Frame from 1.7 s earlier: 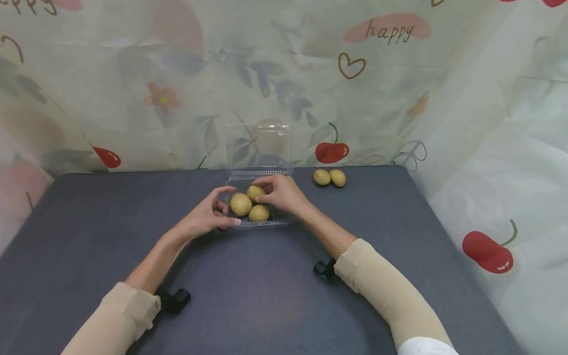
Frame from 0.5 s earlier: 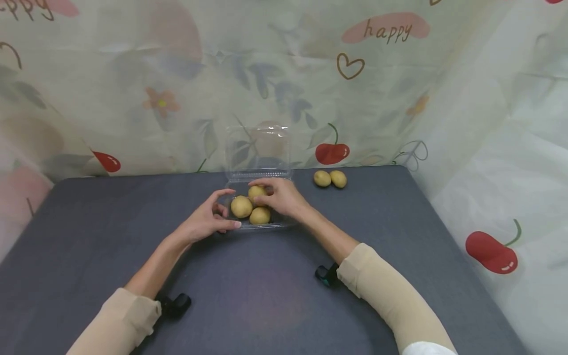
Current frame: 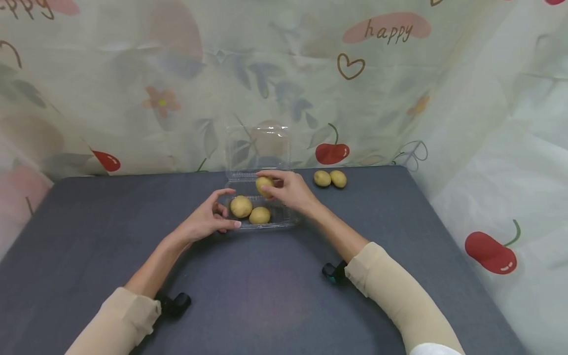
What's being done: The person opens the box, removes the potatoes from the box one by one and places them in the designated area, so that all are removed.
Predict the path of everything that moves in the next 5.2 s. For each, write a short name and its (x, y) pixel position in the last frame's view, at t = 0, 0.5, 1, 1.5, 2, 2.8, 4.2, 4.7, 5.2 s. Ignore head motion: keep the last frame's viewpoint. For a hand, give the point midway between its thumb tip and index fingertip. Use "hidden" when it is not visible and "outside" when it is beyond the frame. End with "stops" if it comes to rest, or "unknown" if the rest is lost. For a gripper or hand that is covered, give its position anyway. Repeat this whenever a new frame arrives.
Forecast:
small yellow potato: (264, 185) (279, 180) (292, 179) (308, 180) (318, 184) (329, 191) stops
right hand: (260, 182) (276, 180) (288, 178) (303, 180) (314, 184) (325, 189) (328, 186) (329, 179) (318, 180)

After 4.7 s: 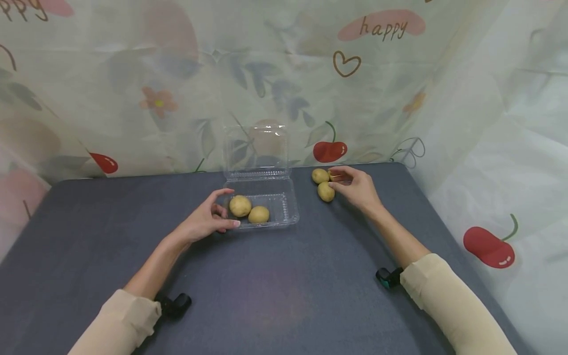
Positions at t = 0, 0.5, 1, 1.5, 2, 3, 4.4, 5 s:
medium yellow potato: (258, 215) (258, 215) (258, 215) (258, 215) (258, 215) (258, 215) (259, 209) (262, 199)
right hand: (327, 178) (316, 179) (301, 184) (288, 188) (274, 194) (260, 206) (256, 206) (260, 198)

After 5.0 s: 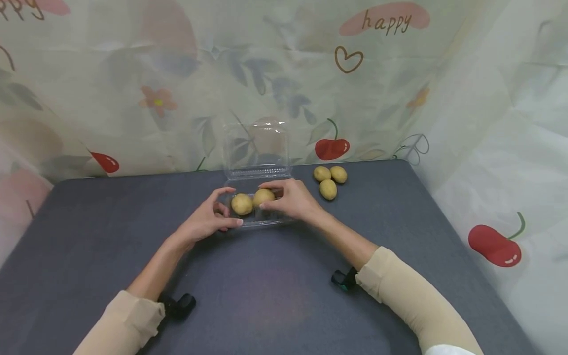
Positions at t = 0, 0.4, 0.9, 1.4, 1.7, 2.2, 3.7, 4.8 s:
medium yellow potato: (264, 198) (273, 195) (286, 191) (295, 190) (303, 187) (321, 184) (346, 184) (346, 189)
right hand: (261, 197) (270, 193) (283, 189) (293, 188) (301, 186) (317, 182) (342, 181) (343, 185)

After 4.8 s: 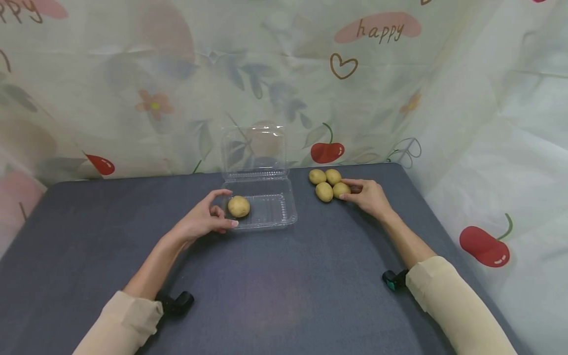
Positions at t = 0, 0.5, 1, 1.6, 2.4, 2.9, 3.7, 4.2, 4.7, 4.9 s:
right hand: (338, 188) (341, 183) (338, 178) (317, 181) (289, 189) (272, 190) (251, 196) (245, 197) (241, 200) (239, 202)

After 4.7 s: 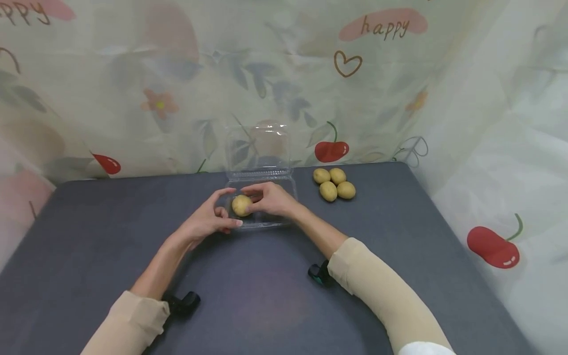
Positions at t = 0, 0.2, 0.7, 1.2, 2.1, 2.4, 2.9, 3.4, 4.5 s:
large yellow potato: (242, 205) (243, 205) (243, 205) (244, 204) (253, 197) (258, 195) (266, 190) (277, 190) (307, 187)
right hand: (245, 199) (243, 201) (242, 203) (242, 202) (249, 196) (253, 195) (261, 190) (272, 189) (302, 185)

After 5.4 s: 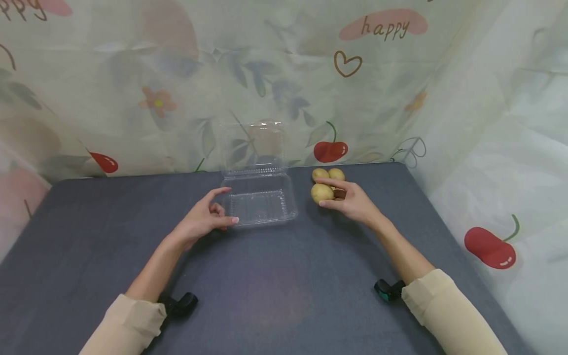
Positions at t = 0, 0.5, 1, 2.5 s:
large yellow potato: (322, 194) (335, 199) (341, 201) (342, 207)
right hand: (317, 192) (329, 197) (335, 199) (339, 205)

